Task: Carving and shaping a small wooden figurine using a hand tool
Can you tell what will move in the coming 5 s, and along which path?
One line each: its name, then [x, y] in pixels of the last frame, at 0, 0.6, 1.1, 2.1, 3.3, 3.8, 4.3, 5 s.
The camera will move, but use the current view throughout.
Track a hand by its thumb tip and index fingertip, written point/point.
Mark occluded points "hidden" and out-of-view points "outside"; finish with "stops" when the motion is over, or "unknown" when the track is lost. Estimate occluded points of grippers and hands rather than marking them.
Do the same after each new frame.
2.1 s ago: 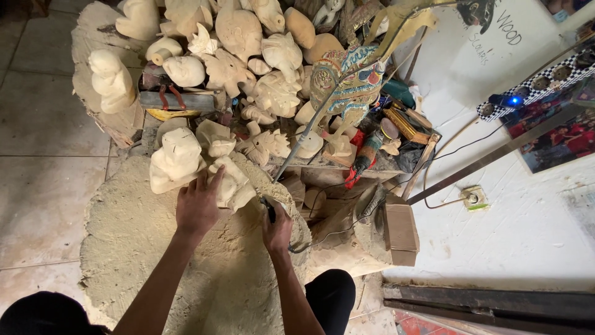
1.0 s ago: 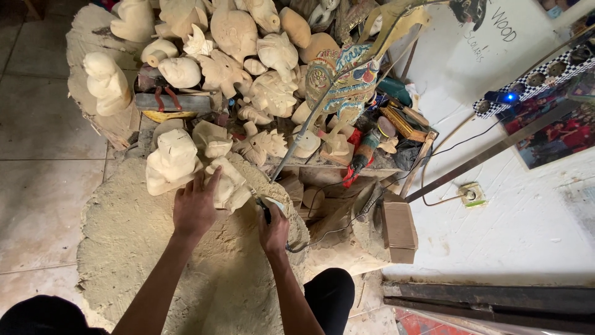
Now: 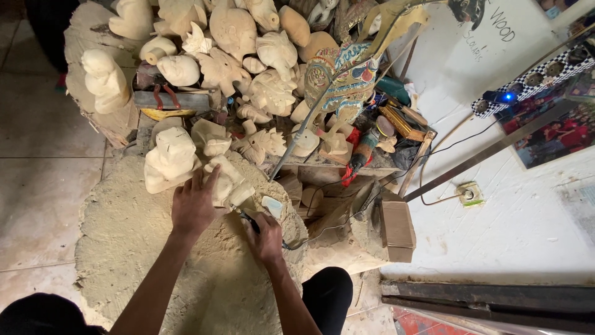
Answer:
black corded rotary carving tool: [254, 224] [263, 212] [259, 216] stops
left hand: [227, 207]/[218, 165] [242, 216]/[215, 164] [238, 214]/[215, 164] [237, 215]/[217, 166] [237, 214]/[215, 166] [235, 216]/[215, 167] [218, 203]/[217, 170] [231, 216]/[218, 169]
right hand: [240, 220]/[245, 220] [253, 207]/[255, 208] [248, 213]/[251, 219] [243, 217]/[251, 226] [245, 210]/[251, 215] [243, 220]/[248, 224] [247, 209]/[255, 218] [244, 213]/[249, 217]

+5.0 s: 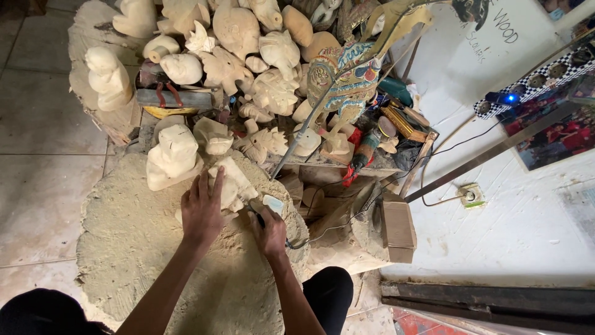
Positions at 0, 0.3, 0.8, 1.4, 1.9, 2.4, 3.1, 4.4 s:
left hand: [233, 215]/[220, 168] [224, 206]/[219, 169] [232, 214]/[218, 167] [230, 208]/[217, 167] [229, 211]/[217, 168] [214, 218]/[203, 179] [236, 190]/[220, 160] [240, 193]/[228, 163]

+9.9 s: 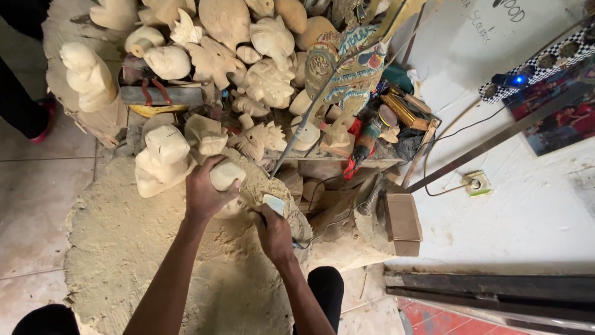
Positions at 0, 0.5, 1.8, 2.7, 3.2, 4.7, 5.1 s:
left hand: [240, 183]/[227, 156] [242, 184]/[229, 156] [240, 183]/[226, 156] [239, 181]/[225, 156] [241, 182]/[226, 156] [241, 181]/[226, 154] [236, 198]/[222, 155]

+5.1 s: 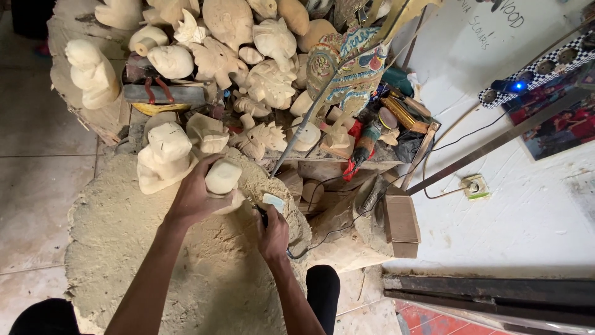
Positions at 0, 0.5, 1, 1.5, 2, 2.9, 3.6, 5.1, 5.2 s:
left hand: [236, 196]/[223, 153] [239, 197]/[223, 165] [237, 197]/[222, 163] [237, 197]/[221, 162] [237, 197]/[220, 164] [237, 195]/[222, 163] [236, 180]/[217, 153] [243, 170]/[222, 147] [243, 169]/[222, 146]

